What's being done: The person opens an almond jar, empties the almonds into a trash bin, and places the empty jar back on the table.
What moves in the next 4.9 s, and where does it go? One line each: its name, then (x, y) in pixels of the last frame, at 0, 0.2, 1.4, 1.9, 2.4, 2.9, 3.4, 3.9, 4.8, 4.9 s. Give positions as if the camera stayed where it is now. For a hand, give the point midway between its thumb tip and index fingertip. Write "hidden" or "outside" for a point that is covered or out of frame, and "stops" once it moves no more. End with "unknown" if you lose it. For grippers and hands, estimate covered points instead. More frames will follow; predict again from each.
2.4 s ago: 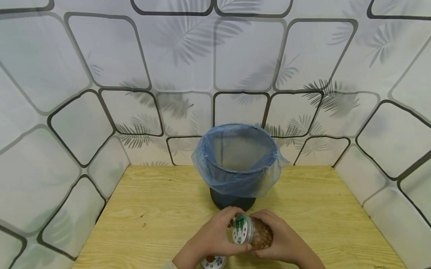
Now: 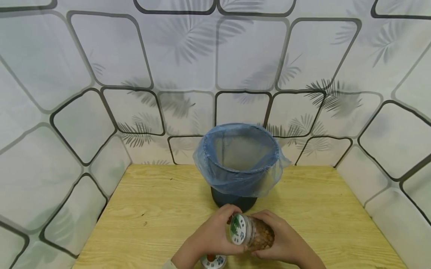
green and white jar lid: (238, 229) (236, 227) (223, 219) (214, 212) (213, 215) stops
left hand: (246, 230) (244, 228) (229, 219) (217, 211) (216, 211) (218, 205) (214, 190) (212, 183) (217, 172) (216, 170)

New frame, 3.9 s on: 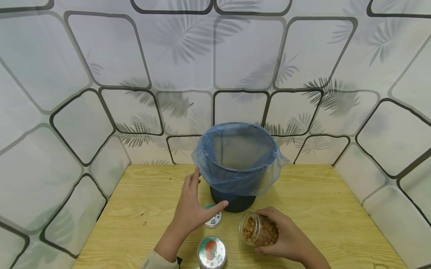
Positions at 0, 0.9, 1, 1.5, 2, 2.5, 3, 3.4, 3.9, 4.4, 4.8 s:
left hand: (211, 182) (215, 171) (215, 170) (215, 163) (214, 160) (216, 155) (221, 151) (229, 144) (238, 143) (240, 151) (240, 152)

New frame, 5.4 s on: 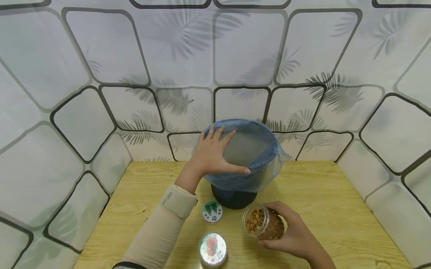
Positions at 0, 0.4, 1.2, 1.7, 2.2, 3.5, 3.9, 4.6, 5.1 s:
clear plastic almond jar: (263, 223) (265, 218) (279, 200) (291, 185) (296, 170) (292, 147) (290, 143) (288, 140) (286, 136)
right hand: (259, 222) (261, 219) (275, 200) (288, 185) (293, 169) (291, 148) (288, 145) (285, 141) (282, 137)

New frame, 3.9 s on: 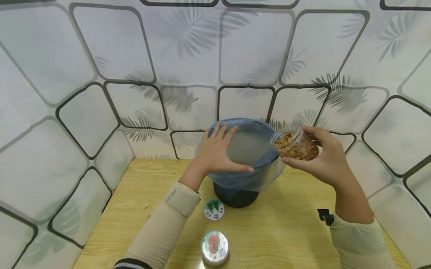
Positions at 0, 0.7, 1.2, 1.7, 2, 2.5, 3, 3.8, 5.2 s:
clear plastic almond jar: (295, 143) (293, 140) (291, 136) (288, 134) (285, 133) (285, 131) (284, 131) (283, 130) (280, 131)
right hand: (293, 145) (289, 141) (286, 137) (283, 136) (282, 135) (283, 132) stops

